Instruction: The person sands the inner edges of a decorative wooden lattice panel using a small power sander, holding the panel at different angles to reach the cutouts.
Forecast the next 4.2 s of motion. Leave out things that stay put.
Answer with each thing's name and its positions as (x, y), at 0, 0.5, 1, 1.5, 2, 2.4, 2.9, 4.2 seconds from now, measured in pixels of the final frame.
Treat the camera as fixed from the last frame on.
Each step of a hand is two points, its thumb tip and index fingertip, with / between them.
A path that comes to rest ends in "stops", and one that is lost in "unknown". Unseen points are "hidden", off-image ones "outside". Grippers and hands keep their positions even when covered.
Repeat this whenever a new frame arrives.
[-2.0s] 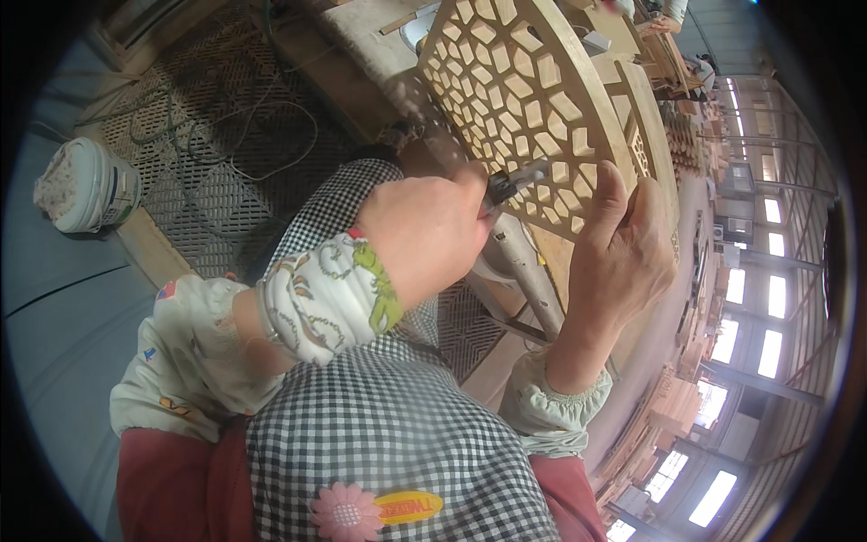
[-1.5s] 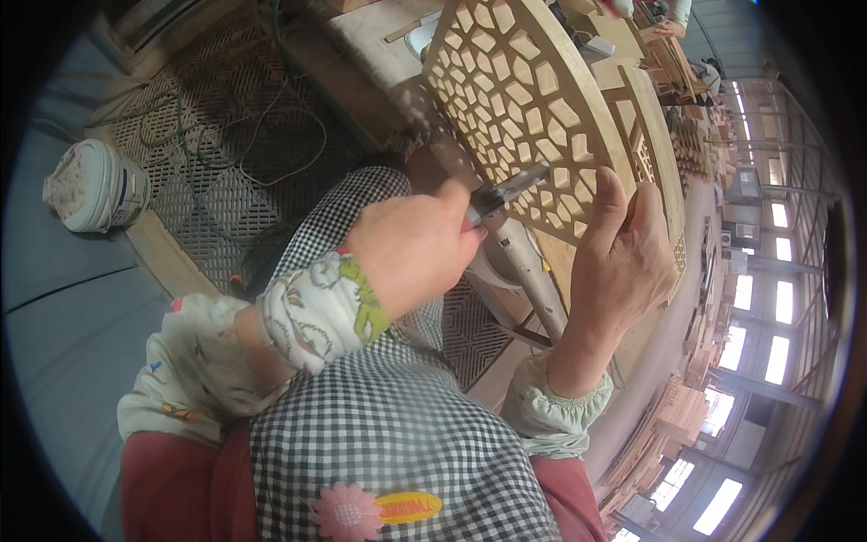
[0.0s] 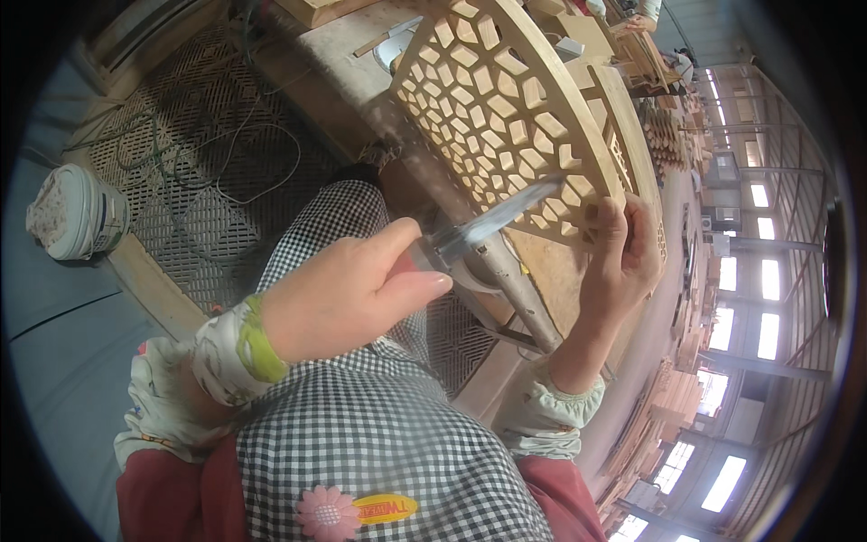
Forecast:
wooden lattice panel: (504, 117) (496, 123) (496, 122) (489, 131) (488, 125) (491, 126) (498, 123) (497, 129)
small red and black power sander: (412, 263) (440, 243) (452, 223) (443, 282) (433, 278) (440, 276) (451, 278) (462, 271)
left hand: (435, 283)/(415, 271) (479, 254)/(458, 258) (485, 237)/(456, 250) (458, 304)/(421, 272) (456, 295)/(415, 264) (465, 293)/(427, 265) (494, 283)/(478, 297) (488, 289)/(457, 271)
right hand: (602, 195)/(605, 202) (587, 209)/(601, 213) (588, 208)/(601, 210) (584, 210)/(604, 225) (570, 216)/(596, 242) (581, 214)/(600, 237) (593, 209)/(606, 227) (592, 206)/(603, 228)

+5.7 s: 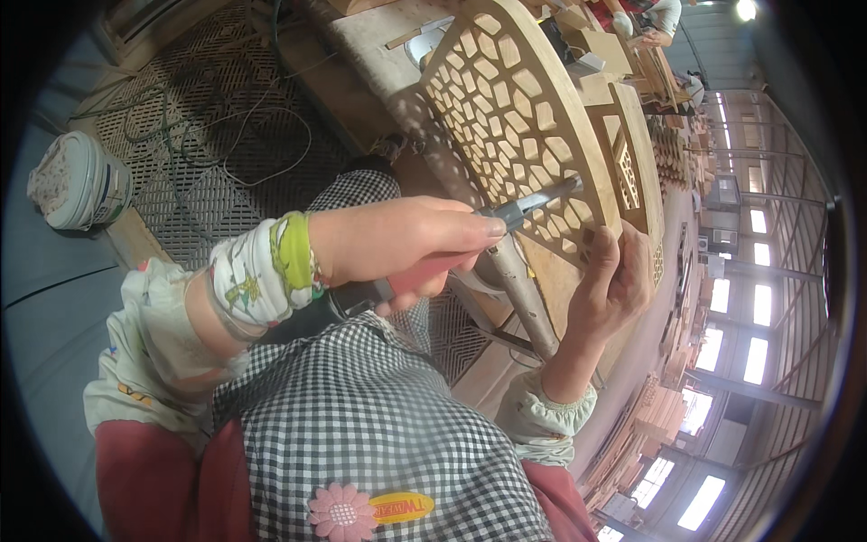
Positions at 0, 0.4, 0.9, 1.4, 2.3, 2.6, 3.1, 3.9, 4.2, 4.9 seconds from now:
small red and black power sander: (450, 249) (440, 253) (413, 245) (458, 212) (460, 207) (399, 236) (418, 214) (426, 258) (450, 237) (448, 243)
left hand: (496, 225)/(462, 266) (484, 231)/(453, 269) (431, 259)/(396, 243) (471, 232)/(432, 204) (481, 222)/(444, 201) (422, 249)/(394, 245) (461, 185)/(429, 229) (459, 228)/(442, 276) (476, 198)/(464, 264) (483, 216)/(465, 254)
right hand: (602, 222)/(607, 221) (610, 216)/(610, 217) (610, 212)/(609, 228) (590, 220)/(604, 228) (606, 221)/(611, 226) (609, 198)/(617, 199) (599, 197)/(610, 226) stops

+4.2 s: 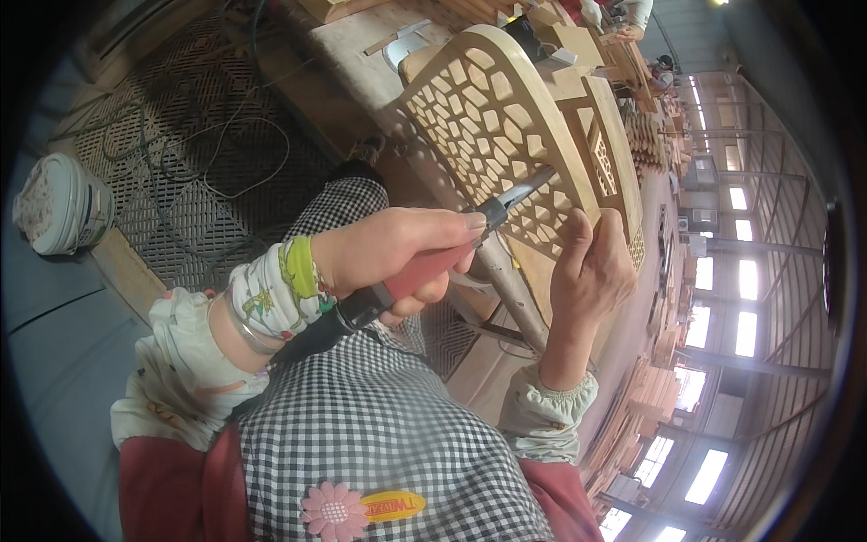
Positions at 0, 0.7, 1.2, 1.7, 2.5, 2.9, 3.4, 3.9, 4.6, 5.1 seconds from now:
wooden lattice panel: (499, 141) (500, 144) (503, 144) (505, 144) (509, 141) (506, 137) (504, 138) (509, 140) (524, 131) (530, 139)
small red and black power sander: (444, 249) (443, 255) (424, 248) (443, 238) (404, 245) (418, 214) (418, 209) (351, 282) (482, 233) (483, 264)
left hand: (466, 213)/(458, 272) (473, 229)/(458, 263) (448, 222)/(439, 259) (467, 206)/(455, 251) (431, 229)/(414, 258) (445, 186)/(427, 225) (441, 179)/(427, 219) (365, 292)/(349, 247) (487, 256)/(481, 152) (457, 253)/(481, 250)
right hand: (570, 206)/(586, 236) (573, 205)/(587, 232) (579, 198)/(590, 225) (578, 198)/(588, 222) (585, 194)/(592, 217) (576, 194)/(589, 220) (576, 194)/(588, 221) (587, 191)/(594, 215) (600, 200)/(602, 201) (584, 233)/(598, 226)

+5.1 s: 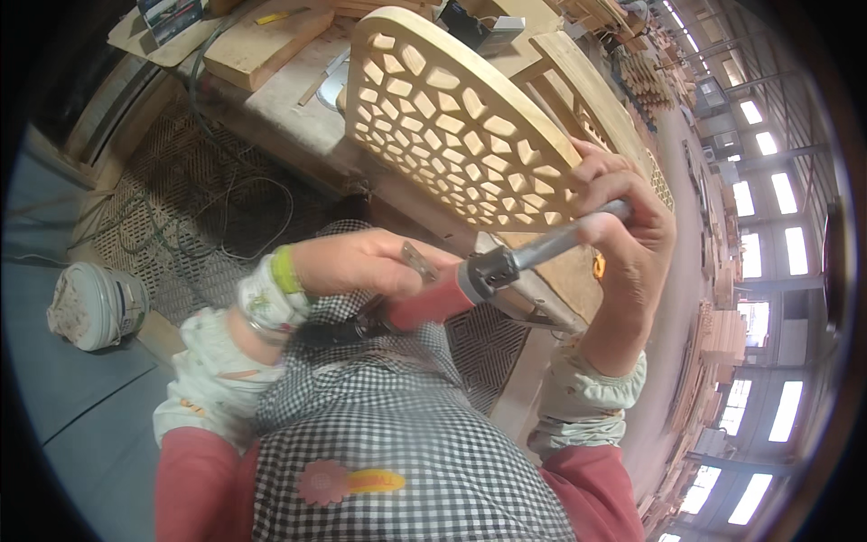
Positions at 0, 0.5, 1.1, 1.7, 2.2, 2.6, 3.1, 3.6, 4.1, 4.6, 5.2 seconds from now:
wooden lattice panel: (458, 130) (451, 132) (456, 139) (476, 148) (483, 150) (479, 148) (470, 147) (475, 149) (478, 151) (467, 145) (465, 141)
small red and black power sander: (450, 291) (390, 316) (384, 255) (415, 224) (412, 227) (390, 253) (370, 246) (402, 216) (385, 219) (386, 230) (408, 213)
left hand: (416, 287)/(462, 267) (404, 349)/(414, 296) (396, 279)/(374, 230) (420, 242)/(396, 216) (420, 242)/(395, 212) (406, 263)/(375, 249) (388, 251)/(360, 240) (410, 228)/(388, 214) (410, 217)/(396, 212) (410, 214)/(400, 234) (427, 212)/(411, 208)
right hand: (560, 223)/(579, 207) (567, 137)/(562, 151) (541, 178)/(534, 171) (534, 171)/(526, 164) (531, 163)/(526, 149) (542, 156)/(539, 147) (549, 161)/(543, 148) (551, 166)/(539, 149) (549, 171)/(538, 155) (552, 165)/(541, 151) (559, 177)/(548, 145)

